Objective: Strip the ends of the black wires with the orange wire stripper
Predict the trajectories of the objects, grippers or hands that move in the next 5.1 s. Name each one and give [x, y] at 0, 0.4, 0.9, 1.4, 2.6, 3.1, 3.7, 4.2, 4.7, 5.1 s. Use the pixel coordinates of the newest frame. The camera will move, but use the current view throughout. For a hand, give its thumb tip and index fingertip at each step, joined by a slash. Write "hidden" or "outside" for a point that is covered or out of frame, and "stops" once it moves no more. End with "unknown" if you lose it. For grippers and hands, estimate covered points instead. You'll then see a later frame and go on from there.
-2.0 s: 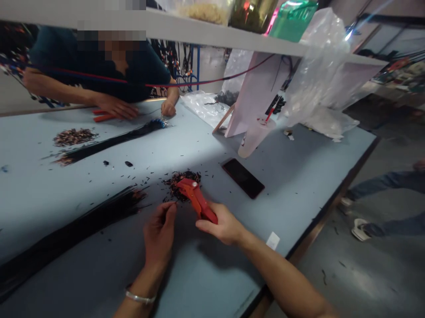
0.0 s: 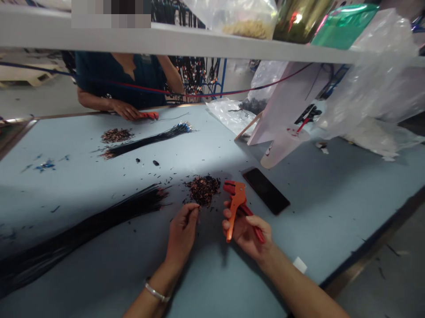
orange wire stripper: [238, 202] [228, 224] [217, 261] [217, 269] [225, 255] [227, 236] [238, 214] [242, 208] [246, 206] [238, 214]
single black wire: hidden hidden [198, 210] [198, 211] [198, 213] [197, 214] [194, 214] [191, 212] [194, 212] [202, 222]
left hand: [198, 207]/[201, 211] [200, 208]/[202, 213] [202, 210]/[203, 213] [203, 212]/[204, 214] [204, 212]/[206, 216] [203, 213]/[206, 216] [202, 210]/[203, 219] [198, 209]/[199, 212] [201, 209]/[201, 214] [210, 219]/[209, 220]
right hand: [246, 218]/[231, 202] [236, 266]/[213, 232] [226, 282]/[209, 266] [223, 277]/[202, 266] [219, 264]/[204, 250] [218, 255]/[210, 246] [226, 233]/[218, 219] [231, 229]/[222, 215] [234, 227]/[224, 212] [227, 237]/[220, 222]

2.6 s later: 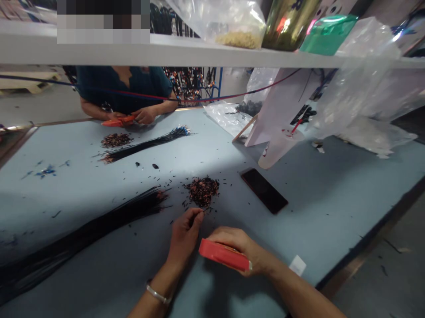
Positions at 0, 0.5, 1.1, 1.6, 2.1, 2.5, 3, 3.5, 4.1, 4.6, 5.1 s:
orange wire stripper: [224, 254] [226, 236] [236, 214] [241, 208] [244, 206] [236, 214] [235, 215] [242, 207] [249, 201] [257, 198] [249, 201]
single black wire: [198, 215] [197, 215] [194, 215] [191, 213] [193, 214] [201, 223] [204, 224] [199, 223] [202, 222] [205, 223] [193, 216]
left hand: [204, 214]/[205, 218] [202, 214]/[206, 217] [201, 212]/[203, 220] [197, 210]/[198, 213] [200, 211]/[201, 215] [209, 220]/[208, 221] [209, 224]/[211, 221] [207, 218]/[207, 224] [206, 221]/[210, 215] [206, 222]/[209, 219] [188, 215]/[187, 205]
right hand: [219, 264]/[204, 250] [218, 255]/[210, 246] [225, 233]/[217, 220] [229, 228]/[221, 216] [233, 226]/[223, 213] [226, 237]/[219, 223] [225, 238]/[216, 219] [230, 227]/[219, 211] [236, 220]/[227, 206] [244, 212]/[240, 198] [238, 221]/[229, 204]

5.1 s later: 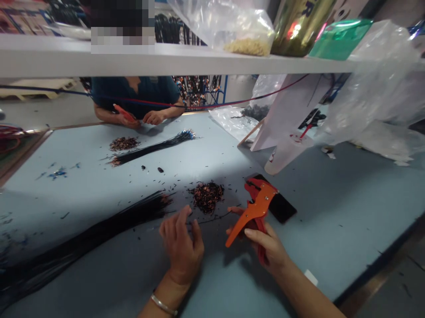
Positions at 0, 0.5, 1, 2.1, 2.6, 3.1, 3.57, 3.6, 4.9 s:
orange wire stripper: [256, 209] [239, 227] [239, 224] [231, 230] [231, 230] [233, 231] [232, 234] stops
single black wire: [198, 223] [182, 235] [181, 236] [170, 236] [170, 233] [172, 233] stops
left hand: [192, 221]/[191, 211] [210, 230]/[215, 223] [207, 226]/[213, 221] [199, 217]/[201, 218] [198, 217]/[200, 216] [199, 218]/[202, 218] [203, 221]/[207, 220] stops
right hand: [244, 230]/[235, 211] [231, 252]/[217, 225] [231, 249]/[218, 223] [238, 262]/[219, 246] [240, 266]/[217, 242] [243, 269]/[221, 246] [244, 274]/[221, 252] [244, 275]/[222, 252] [235, 271]/[232, 261]

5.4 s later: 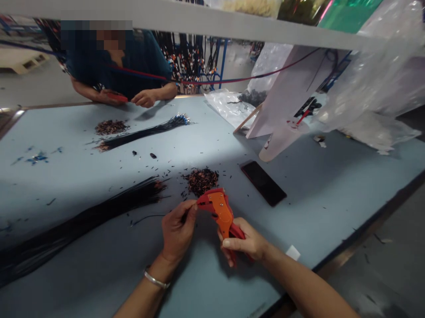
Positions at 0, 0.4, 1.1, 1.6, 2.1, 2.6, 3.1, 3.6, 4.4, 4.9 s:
orange wire stripper: [224, 219] [227, 213] [225, 217] [224, 219] [223, 220] [228, 210] [217, 217] [208, 217] [207, 212] [207, 209]
left hand: [195, 205]/[199, 205] [193, 202]/[195, 202] [195, 203]/[197, 203] [197, 206]/[201, 205] [196, 206]/[199, 205] [192, 202]/[193, 203] [196, 203]/[196, 201] [201, 209]/[198, 201] [205, 211]/[203, 210] [205, 210]/[202, 206]
right hand: [223, 244]/[226, 245] [224, 237]/[228, 236] [233, 247]/[218, 238] [230, 251]/[218, 241] [225, 251]/[219, 243] [227, 235]/[222, 231] [225, 228]/[218, 209] [224, 222]/[215, 201] [220, 216]/[215, 202] [220, 211]/[217, 206]

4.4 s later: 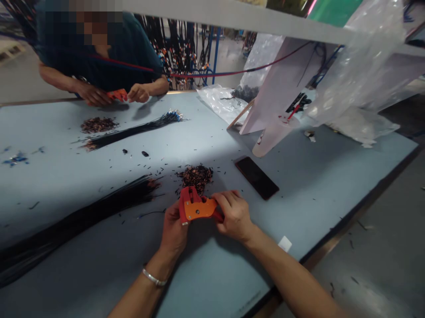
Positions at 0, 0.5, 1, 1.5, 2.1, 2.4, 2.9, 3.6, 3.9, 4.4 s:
orange wire stripper: [203, 208] [202, 206] [208, 200] [224, 202] [217, 211] stops
left hand: [200, 208]/[198, 207] [200, 207]/[197, 203] [190, 199]/[193, 198] [188, 197]/[190, 198] [191, 199]/[194, 200] stops
right hand: [215, 212]/[210, 199] [215, 207]/[212, 202] [213, 213]/[207, 200] [227, 226]/[212, 217] [226, 237]/[210, 229] [224, 236]/[211, 230] [217, 235]/[213, 231] [216, 236]/[213, 232] stops

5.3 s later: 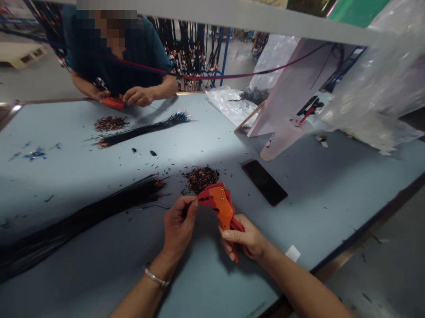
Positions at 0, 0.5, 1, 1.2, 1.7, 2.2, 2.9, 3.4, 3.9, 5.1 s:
orange wire stripper: [224, 213] [225, 208] [221, 217] [212, 219] [208, 215] [210, 212] [209, 209] [209, 207] [214, 209] [230, 209]
left hand: [197, 201]/[199, 203] [195, 200]/[196, 203] [194, 198]/[195, 201] [200, 201]/[197, 202] [208, 209]/[205, 203] [210, 211]/[207, 206] [207, 211]/[202, 214] [207, 206]/[203, 209] [198, 200]/[199, 200] [196, 201]/[198, 202]
right hand: [221, 235]/[226, 239] [226, 234]/[218, 228] [226, 231]/[221, 217] [225, 226]/[218, 207] [222, 222]/[216, 203] [223, 221]/[216, 202] [221, 217]/[218, 208] [222, 217]/[219, 211] [218, 226]/[214, 212] [237, 237]/[221, 226]

